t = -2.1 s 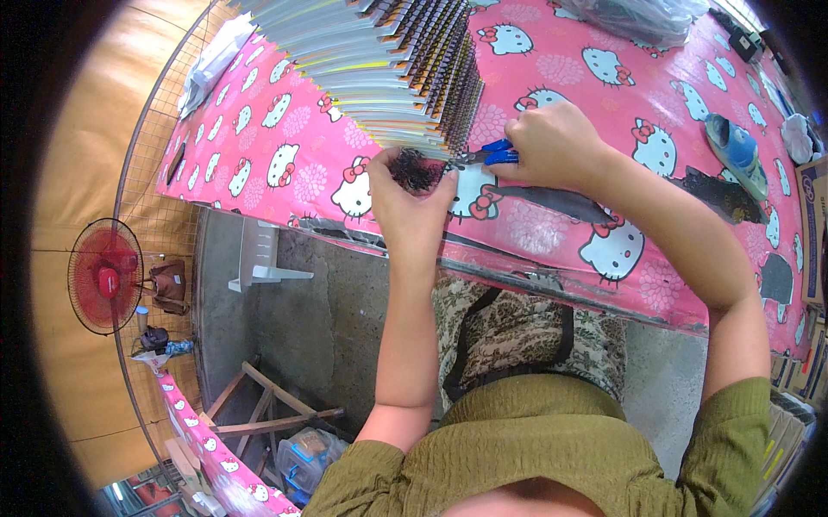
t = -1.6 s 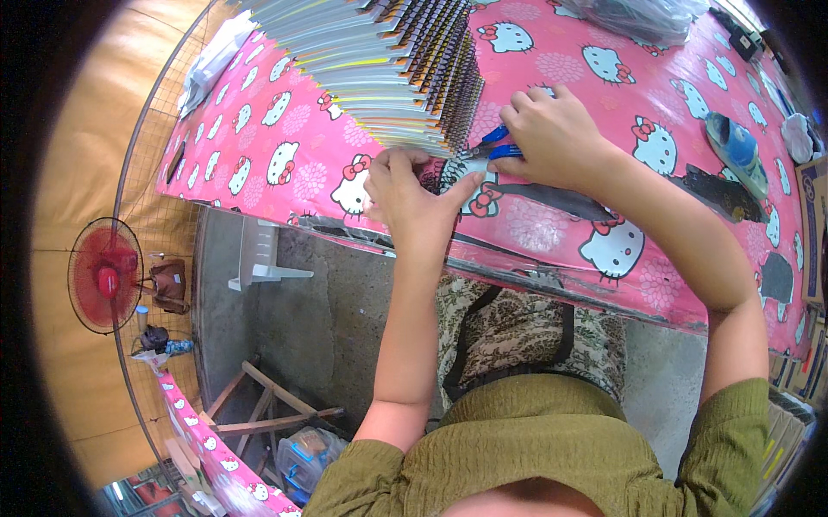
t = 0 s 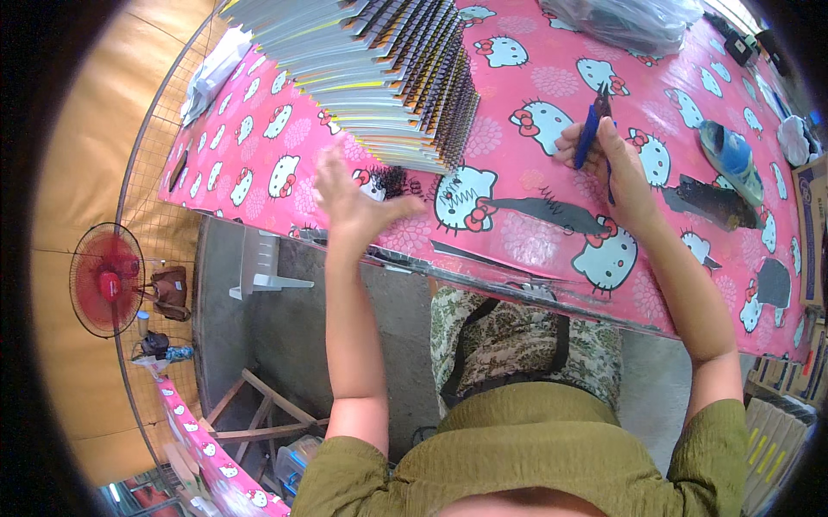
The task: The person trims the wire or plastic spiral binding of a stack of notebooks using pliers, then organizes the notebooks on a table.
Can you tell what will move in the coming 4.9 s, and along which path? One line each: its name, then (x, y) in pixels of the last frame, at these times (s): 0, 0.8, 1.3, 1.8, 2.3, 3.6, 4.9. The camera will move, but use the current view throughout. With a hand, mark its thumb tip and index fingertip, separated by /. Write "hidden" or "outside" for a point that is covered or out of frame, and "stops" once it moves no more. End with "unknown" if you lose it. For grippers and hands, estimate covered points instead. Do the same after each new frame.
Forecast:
blue-handled cutting pliers: (595, 123) (618, 128) (605, 131) (596, 133) (594, 134) (616, 124) (652, 117)
bunch of black spiral wire clippings: (392, 182) (392, 182) (409, 200) (474, 215) (456, 206) (567, 188) outside
left hand: (421, 198)/(333, 141) (377, 131)/(393, 115) (458, 217)/(377, 165) (512, 243)/(450, 179) (492, 226)/(428, 184) (574, 211)/(562, 145) outside
right hand: (609, 115)/(567, 130) (638, 119)/(587, 129) (621, 120)/(573, 127) (609, 122)/(562, 130) (606, 123)/(556, 132) (637, 104)/(588, 111) (682, 106)/(635, 96)

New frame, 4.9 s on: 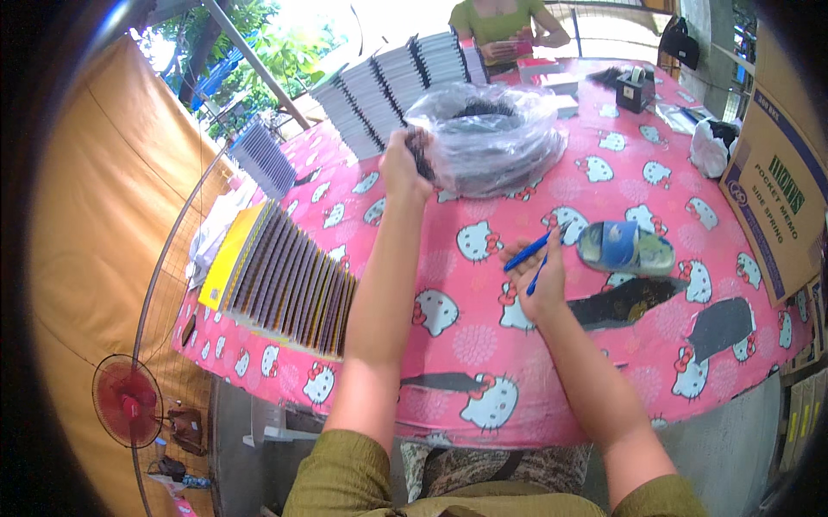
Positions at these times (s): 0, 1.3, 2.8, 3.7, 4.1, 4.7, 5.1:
blue-handled cutting pliers: (536, 255) (532, 250) (299, 300) (290, 294) (280, 294) stops
left hand: (403, 130)/(419, 128) (411, 300)/(408, 285) (282, 221)/(301, 186) (265, 239)/(264, 267) (263, 222)/(260, 266) (258, 217)/(260, 265) (266, 228)/(267, 268)
right hand: (559, 230)/(519, 241) (556, 223)/(515, 237) (300, 321)/(299, 275) (298, 313)/(289, 269) (291, 305)/(277, 268) stops

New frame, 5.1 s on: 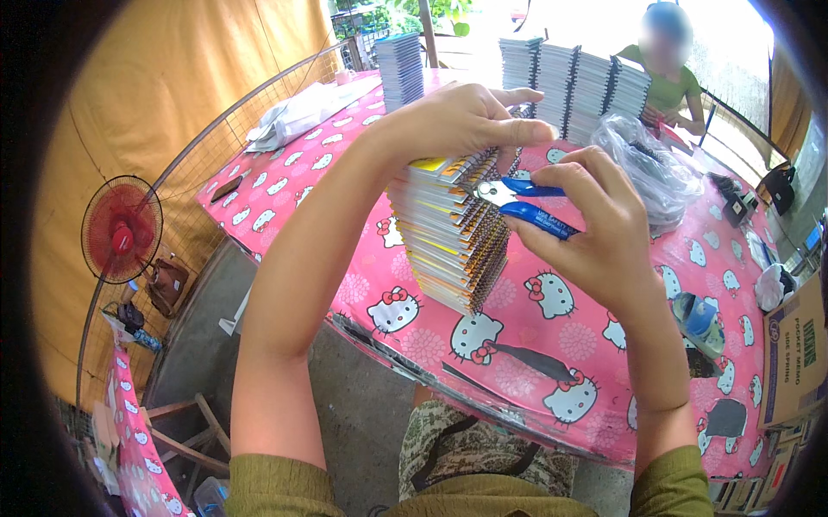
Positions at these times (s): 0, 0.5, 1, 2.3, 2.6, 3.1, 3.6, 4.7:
blue-handled cutting pliers: (517, 200) (512, 202) (528, 225) (522, 250) (511, 242) (498, 249) (496, 257) (500, 267)
left hand: (547, 136)/(489, 167) (545, 136)/(483, 163) (548, 156)/(491, 172) (530, 198)/(562, 155) (431, 217)/(481, 212) (437, 218)/(482, 214) (442, 219)/(486, 222) (457, 223)/(475, 226)
right hand: (524, 221)/(546, 183) (514, 224)/(536, 179) (517, 246)/(533, 212) (513, 272)/(530, 236) (506, 265)/(532, 219) (505, 255)/(506, 249) (505, 263)/(499, 256) (506, 268)/(506, 267)

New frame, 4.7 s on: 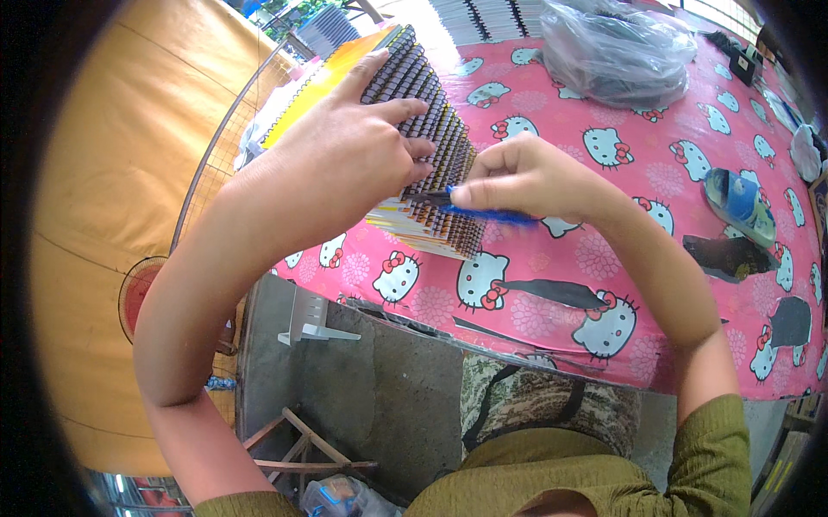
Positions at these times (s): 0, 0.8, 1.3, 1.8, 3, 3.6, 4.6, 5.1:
blue-handled cutting pliers: (459, 204) (475, 211) (467, 230) (472, 230) (475, 223) (473, 233) (470, 233) (487, 232)
left hand: (383, 180)/(413, 171) (397, 191)/(430, 182) (407, 189)/(436, 184) (397, 191)/(416, 187) (403, 200)/(432, 196) (413, 204)/(436, 201) (420, 209)/(442, 204) (422, 208)/(450, 204)
right hand: (461, 205)/(472, 200) (472, 234)/(479, 199) (451, 213)/(482, 232) (461, 215)/(493, 233) (480, 243)/(495, 220) (481, 256)/(486, 212) (480, 249)/(503, 231) (484, 252)/(492, 210)

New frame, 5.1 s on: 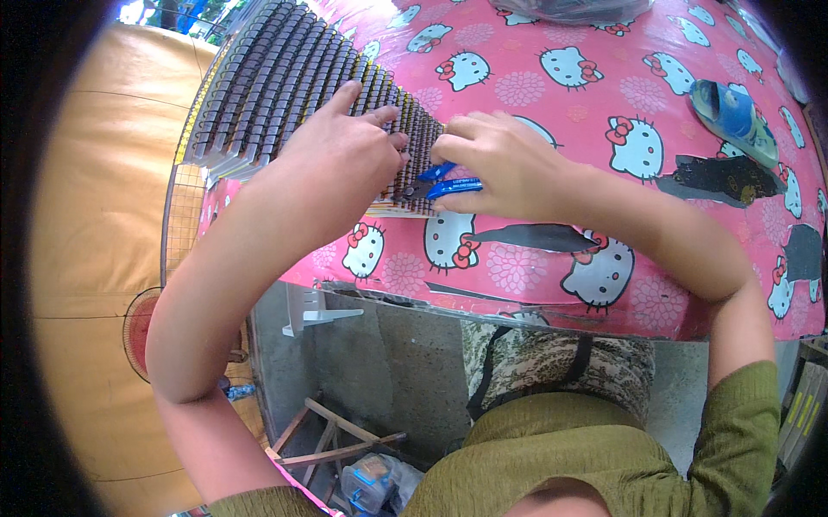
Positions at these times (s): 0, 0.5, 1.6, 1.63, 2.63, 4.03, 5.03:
blue-handled cutting pliers: (440, 182) (449, 187) (458, 194) (460, 194) (456, 197) (466, 209) (465, 195)
left hand: (360, 172)/(394, 160) (363, 180)/(404, 165) (384, 189)/(417, 175) (385, 189)/(413, 176) (385, 196)/(404, 185) (399, 199)/(409, 188) (405, 204)/(412, 190)
right hand: (441, 206)/(442, 157) (451, 213)/(453, 162) (458, 219)/(468, 182) (459, 219)/(467, 179) (453, 215)/(466, 183) (445, 207)/(482, 206) (477, 213)/(470, 175)

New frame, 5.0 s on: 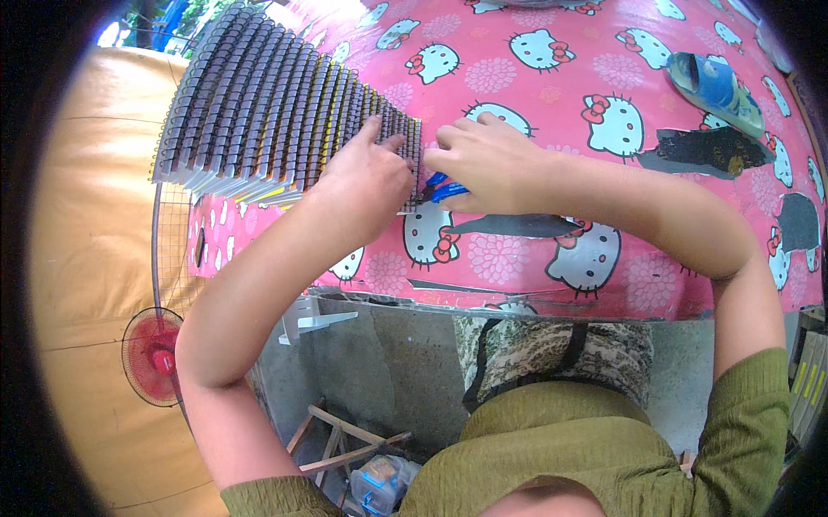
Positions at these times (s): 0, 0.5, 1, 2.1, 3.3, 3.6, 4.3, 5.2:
blue-handled cutting pliers: (441, 189) (456, 194) (442, 198) (446, 192) (569, 131) (559, 150) (559, 150) hidden
stack of yellow spiral notebooks: (279, 119) (279, 119) (279, 119) (279, 119) (279, 119) (295, 119) (271, 128) (225, 174)
left hand: (381, 203)/(388, 188) (386, 204)/(391, 191) (391, 206)/(400, 189) (386, 202)/(406, 187) (328, 243)/(304, 221) (294, 209)/(320, 167) (267, 194)/(276, 163) (171, 216)/(184, 186)
right hand: (455, 206)/(445, 167) (433, 204)/(454, 186) (454, 210)/(444, 175) (463, 205)/(451, 165) (468, 164)/(466, 112) (395, 41)/(396, 81) (372, 4)/(385, 55) outside/(310, 15)

